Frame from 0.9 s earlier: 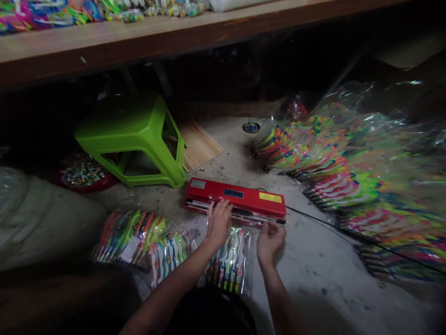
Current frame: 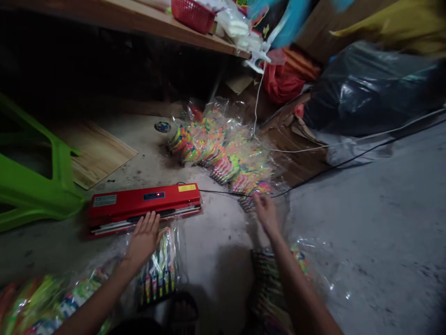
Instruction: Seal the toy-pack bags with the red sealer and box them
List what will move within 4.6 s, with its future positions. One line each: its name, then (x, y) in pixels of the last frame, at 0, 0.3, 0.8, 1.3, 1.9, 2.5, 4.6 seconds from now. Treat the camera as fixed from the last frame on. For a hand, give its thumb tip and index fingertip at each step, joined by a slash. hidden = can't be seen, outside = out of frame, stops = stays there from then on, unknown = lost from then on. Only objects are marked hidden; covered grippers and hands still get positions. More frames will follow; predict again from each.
clear bag of blue, white and green toys: (159, 267) (181, 263) (216, 258) (222, 258) stops
clear bag of purple, white and green toys: (254, 197) (258, 195) (268, 174) (188, 126) (82, 265) (139, 287) (151, 267)
right hand: (252, 195)/(255, 197) (272, 186)/(277, 179) (307, 141)/(305, 143) (231, 82)/(223, 88) (204, 186)/(205, 175) (187, 239)/(194, 228) (180, 219)/(183, 219)

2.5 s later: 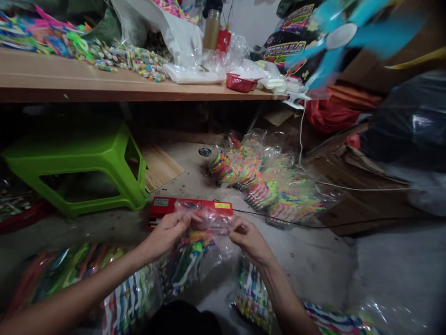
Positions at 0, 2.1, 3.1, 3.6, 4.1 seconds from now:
clear bag of purple, white and green toys: (192, 256) (186, 268) (184, 269) (184, 261) (225, 266)
left hand: (195, 219)/(200, 230) (169, 228)/(170, 225) (193, 239)/(192, 227) (172, 233)/(171, 244) (232, 237)/(229, 247)
right hand: (225, 237)/(230, 234) (213, 232)/(215, 235) (246, 213)/(248, 219) unknown

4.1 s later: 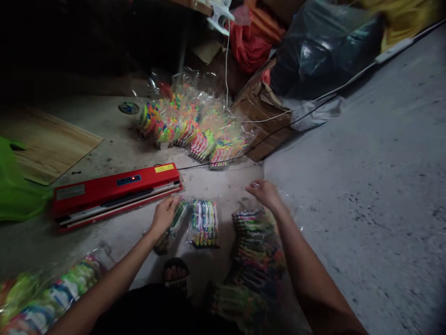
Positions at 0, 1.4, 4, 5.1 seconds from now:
clear bag of purple, white and green toys: (174, 226) (197, 224) stops
clear bag of green and blue toys: hidden hidden (161, 244) (151, 238)
left hand: (177, 199)/(176, 208) (201, 165)/(199, 157) (138, 207)/(138, 200) (102, 221)/(103, 224)

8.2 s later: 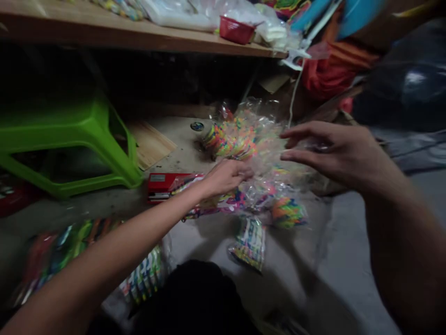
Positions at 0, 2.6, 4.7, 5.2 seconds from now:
clear bag of pink and purple toys: (220, 200) (193, 233) (276, 214) (276, 214)
left hand: (254, 175)/(244, 185) (196, 205)/(195, 199) (214, 216)/(215, 215) (218, 212)/(218, 211)
right hand: (276, 156)/(280, 143) (213, 195)/(216, 198) (322, 263)/(327, 258) outside

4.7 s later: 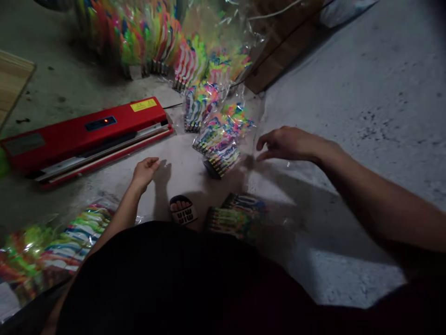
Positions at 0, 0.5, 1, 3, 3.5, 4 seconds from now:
clear bag of lime, white and orange toys: (230, 223) (235, 225) (205, 189) (147, 200) (154, 192) (152, 191)
left hand: (160, 162)/(160, 161) (162, 156)/(162, 154) (221, 199)/(224, 183) (72, 182)/(77, 184) (129, 159)/(125, 151) (126, 167)/(130, 163)
right hand: (256, 158)/(259, 152) (272, 227)/(269, 221) (220, 161)/(218, 152) (139, 157)/(146, 160) (154, 141)/(162, 142) (80, 163)/(79, 166)

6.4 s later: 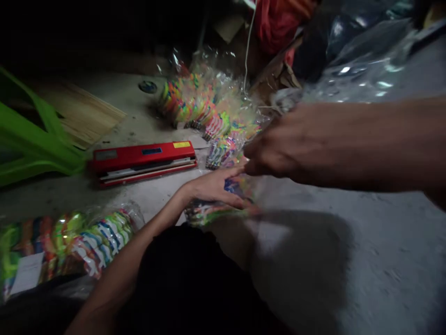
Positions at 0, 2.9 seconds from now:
clear bag of blue, white and orange toys: (222, 207) (155, 213)
left hand: (245, 203)/(254, 177) (126, 184)/(123, 185)

